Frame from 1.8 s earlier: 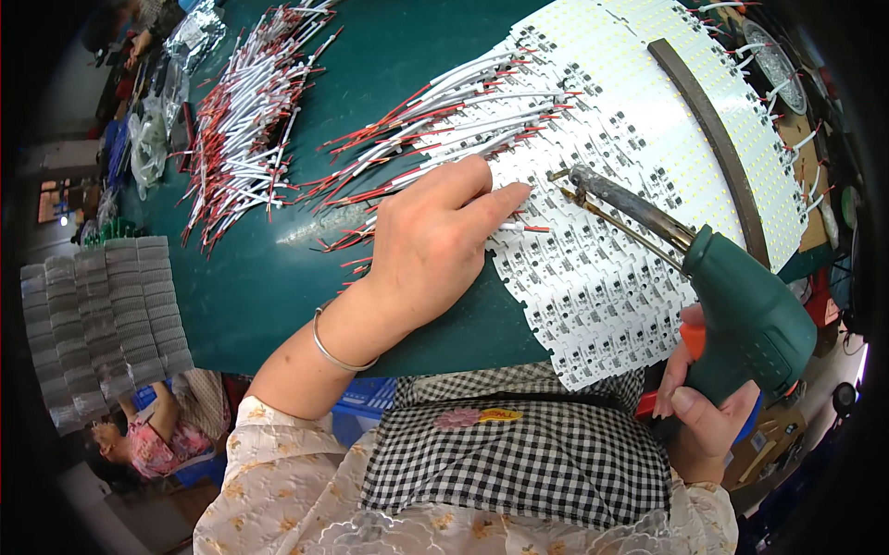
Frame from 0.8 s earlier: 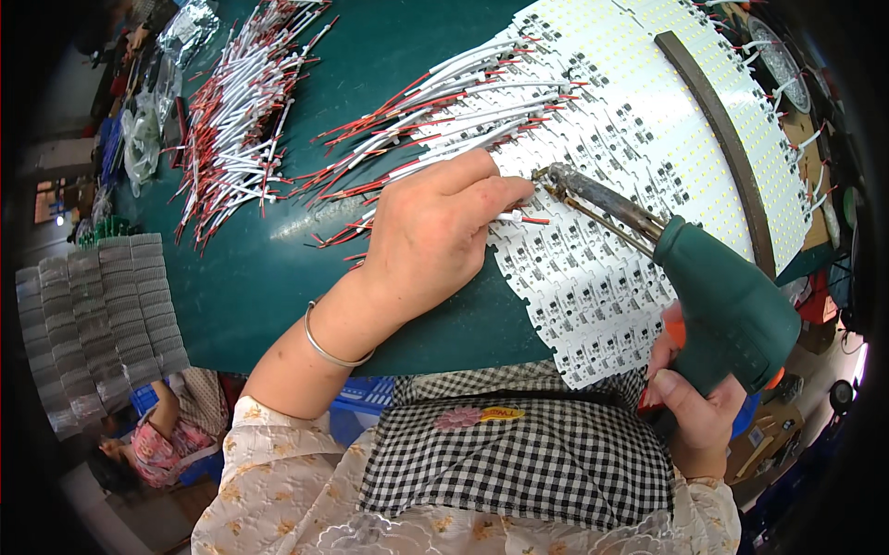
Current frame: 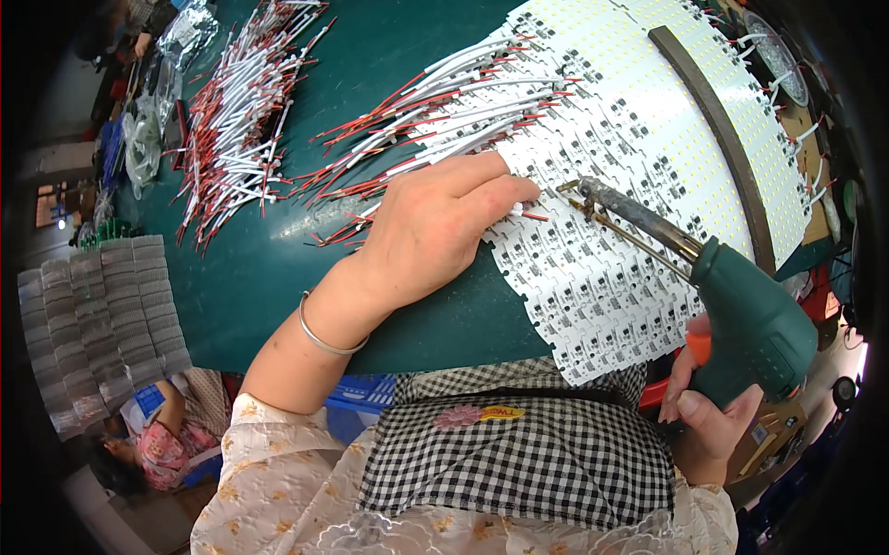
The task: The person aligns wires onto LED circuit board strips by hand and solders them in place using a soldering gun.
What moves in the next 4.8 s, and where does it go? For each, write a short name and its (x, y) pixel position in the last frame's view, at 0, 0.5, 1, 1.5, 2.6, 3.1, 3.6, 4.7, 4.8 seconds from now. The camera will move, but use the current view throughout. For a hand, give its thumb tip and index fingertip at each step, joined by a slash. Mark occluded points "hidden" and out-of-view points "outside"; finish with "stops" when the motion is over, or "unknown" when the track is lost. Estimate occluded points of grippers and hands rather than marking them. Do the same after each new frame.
green soldering gun: (739, 302) (715, 304) (768, 291) (764, 292) (750, 279) (730, 273) (765, 277) (741, 310) (737, 310)
left hand: (479, 200)/(525, 190) (480, 203)/(526, 193) (484, 208)/(522, 195) (498, 191)/(539, 157) (506, 204)/(530, 180) (502, 194)/(536, 181) (495, 197)/(533, 185) (506, 198)/(549, 190) (506, 198)/(549, 190)
right hand: (688, 390)/(705, 316) (657, 391)/(679, 316) (706, 388)/(724, 303) (713, 380)/(728, 297) (695, 375)/(711, 295) (681, 369)/(696, 287) (710, 368)/(724, 289) (682, 390)/(704, 316) (679, 389)/(700, 317)

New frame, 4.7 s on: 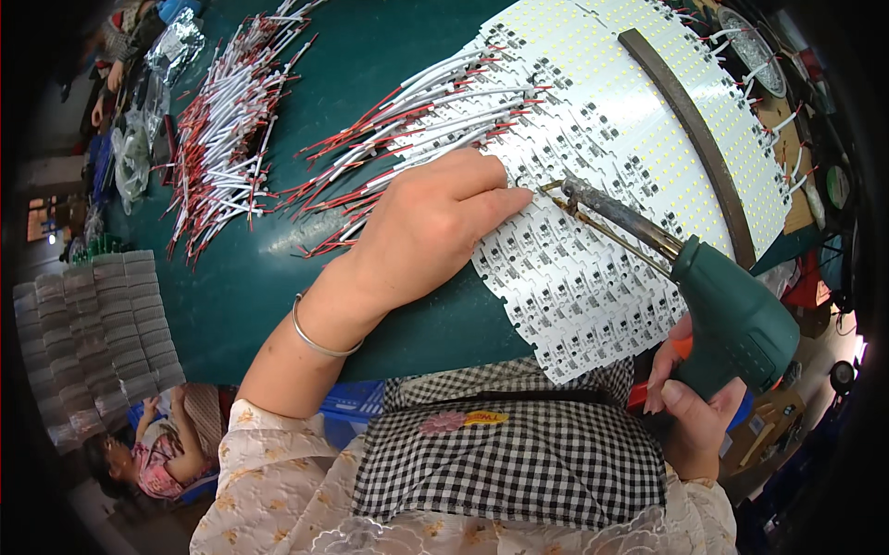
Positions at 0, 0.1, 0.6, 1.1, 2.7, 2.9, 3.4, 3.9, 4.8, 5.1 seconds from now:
green soldering gun: (722, 301) (718, 301) (721, 301) hidden (844, 246) (845, 256) (845, 264) (800, 297) (748, 278) (735, 271)
few red and white wires: (428, 216) (428, 217) (427, 218) (415, 208) (426, 240) (426, 240) (426, 240) hidden hidden hidden
bunch of red and white wires: (218, 180) (218, 180) (218, 180) (218, 180) (173, 230) (181, 265) (229, 226) (442, 257) (462, 236) (462, 236)
left hand: (483, 205)/(524, 196) (483, 205)/(524, 196) (482, 212)/(521, 197) (482, 222)/(512, 199) (199, 207)/(193, 201) (192, 220)/(180, 215) (226, 177)/(237, 163) (482, 230)/(521, 195) (501, 210)/(525, 182) (503, 211)/(522, 182)
right hand: (666, 383)/(686, 310) (663, 381)/(682, 310) (664, 380)/(682, 311) (841, 342)/(842, 254) (799, 285)/(815, 223) (797, 300)/(814, 233) (793, 326)/(808, 244) (732, 385)/(757, 288) (689, 369)/(706, 290) (682, 361)/(697, 287)

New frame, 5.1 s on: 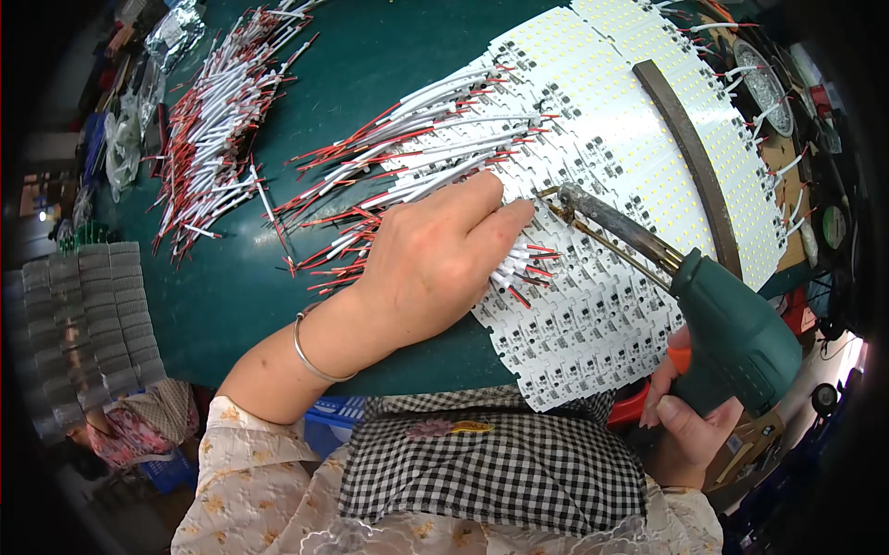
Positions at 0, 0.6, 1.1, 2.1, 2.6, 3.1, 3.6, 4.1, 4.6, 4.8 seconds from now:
green soldering gun: (722, 315) (713, 310) (760, 314) (707, 348) (766, 331) (758, 323) (745, 316) (746, 316) (722, 312) (721, 309)
bunch of red and white wires: (451, 262) (452, 262) (454, 263) (451, 264) (448, 266) (437, 238) (442, 238) (449, 247) (453, 259) (454, 258)
left hand: (494, 240)/(517, 213) (492, 238)/(516, 214) (496, 238)/(516, 214) (499, 244)/(531, 216) (490, 248)/(534, 221) (469, 216)/(529, 179) (471, 219)/(545, 161) (487, 224)/(530, 200) (480, 233)/(534, 203) (483, 236)/(536, 200)
right hand: (661, 401)/(682, 325) (657, 394)/(678, 327) (700, 398)/(713, 322) (646, 416)/(677, 348) (707, 405)/(720, 329) (697, 405)/(717, 321) (683, 404)/(697, 326) (686, 400)/(699, 322) (669, 396)/(683, 322) (666, 391)/(681, 320)

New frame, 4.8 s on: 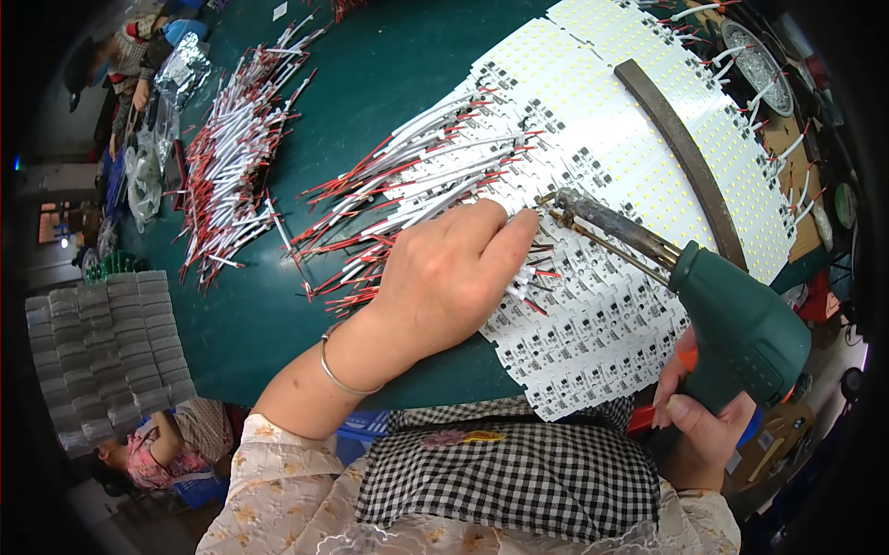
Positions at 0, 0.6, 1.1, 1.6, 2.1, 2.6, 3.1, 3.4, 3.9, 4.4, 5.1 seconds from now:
green soldering gun: (726, 309) (761, 305) (757, 333) (731, 337) (759, 336) (807, 324) (777, 323) (766, 323) (750, 317) (761, 313) (771, 336)
bunch of red and white wires: (456, 277) (456, 278) (454, 271) (453, 281) (458, 287) (432, 274) (460, 267) (461, 273) (463, 272) (464, 270) (460, 259)
left hand: (483, 254)/(529, 217) (482, 256)/(529, 216) (481, 250)/(534, 228) (485, 250)/(535, 228) (495, 262)/(536, 231) (480, 235)/(515, 188) (488, 237)/(537, 197) (495, 240)/(534, 208) (500, 242)/(542, 212) (511, 253)/(538, 211) (521, 248)/(551, 215)
right hand: (670, 397)/(689, 323) (706, 392)/(721, 316) (700, 414)/(716, 343) (671, 418)/(691, 348) (692, 421)/(709, 346) (739, 423)/(762, 329) (714, 409)/(730, 331) (705, 404)/(723, 326) (695, 396)/(712, 326) (696, 394)/(719, 322) (700, 426)/(719, 339)

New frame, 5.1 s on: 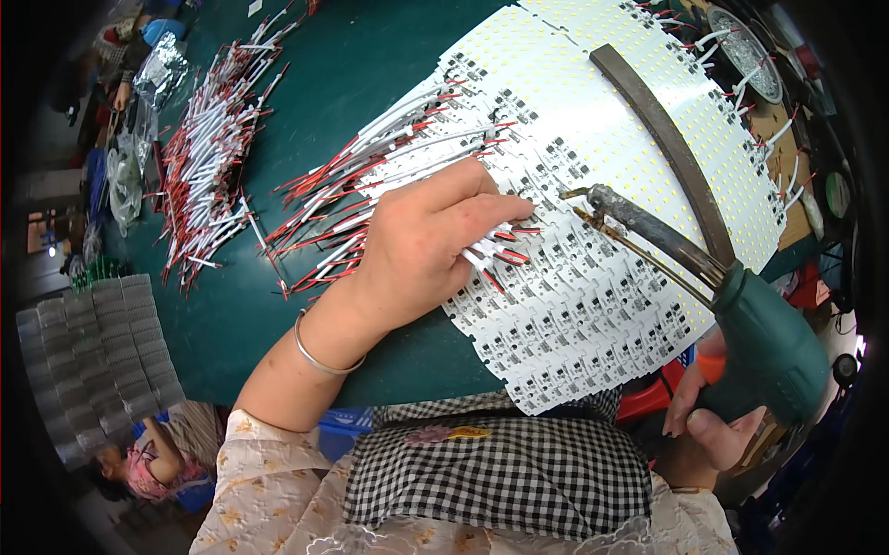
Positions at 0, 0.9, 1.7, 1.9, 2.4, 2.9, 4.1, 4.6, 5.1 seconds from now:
green soldering gun: (760, 326) (726, 321) (785, 308) (782, 306) (766, 299) (749, 294) (771, 293) (754, 322) (749, 321)
bunch of red and white wires: (431, 253) (429, 259) (411, 241) (431, 234) (435, 248) (443, 247) (444, 239) (450, 250) (452, 256)
left hand: (494, 239)/(523, 205) (485, 234)/(522, 209) (461, 194)/(495, 155) (462, 203)/(526, 164) (458, 222)/(523, 182) (471, 221)/(528, 186) (468, 216)/(529, 180) (476, 225)/(536, 196) (495, 233)/(539, 201)
right hand: (687, 419)/(705, 329) (664, 403)/(684, 357) (720, 401)/(737, 308) (720, 396)/(737, 306) (707, 389)/(717, 307) (688, 385)/(705, 307) (702, 391)/(717, 308) (695, 401)/(711, 331) (685, 398)/(706, 329)

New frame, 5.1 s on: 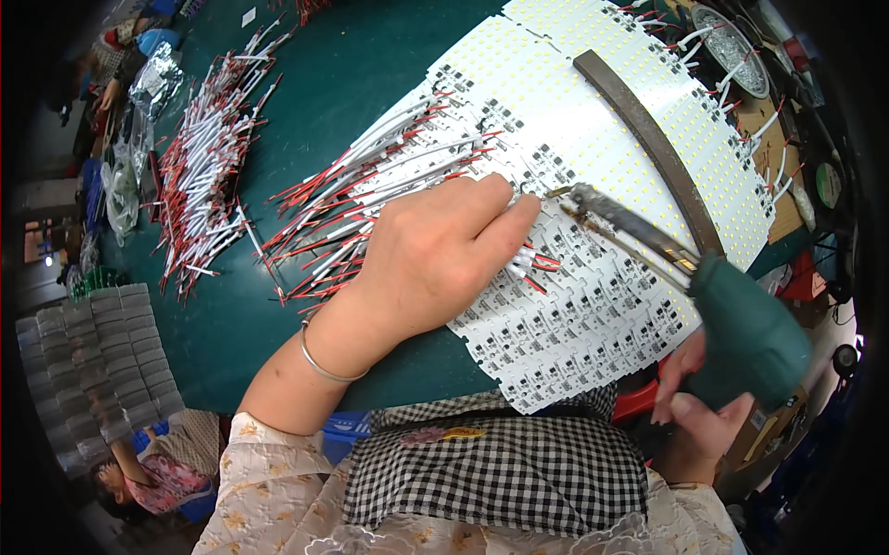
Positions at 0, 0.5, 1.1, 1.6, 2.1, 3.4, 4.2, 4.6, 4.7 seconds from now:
green soldering gun: (740, 316) (816, 299) (770, 286) (768, 277) (745, 275) (746, 259) (761, 297) (729, 300) (722, 305)
bunch of red and white wires: (444, 258) (426, 228) (451, 223) (449, 221) (449, 229) (456, 233) (454, 221) (460, 234) (461, 235)
left hand: (486, 235)/(528, 203) (477, 207)/(515, 172) (476, 194)/(526, 167) (495, 203)/(519, 175) (480, 201)/(522, 175) (474, 213)/(526, 175) (493, 199)/(538, 185) (487, 206)/(532, 183) (508, 208)/(530, 184)
right hand: (677, 393)/(698, 325) (747, 398)/(763, 297) (705, 383)/(721, 294) (699, 378)/(715, 286) (685, 382)/(707, 286) (696, 357)/(705, 279) (705, 381)/(716, 307) (676, 383)/(692, 303) (665, 383)/(688, 308)

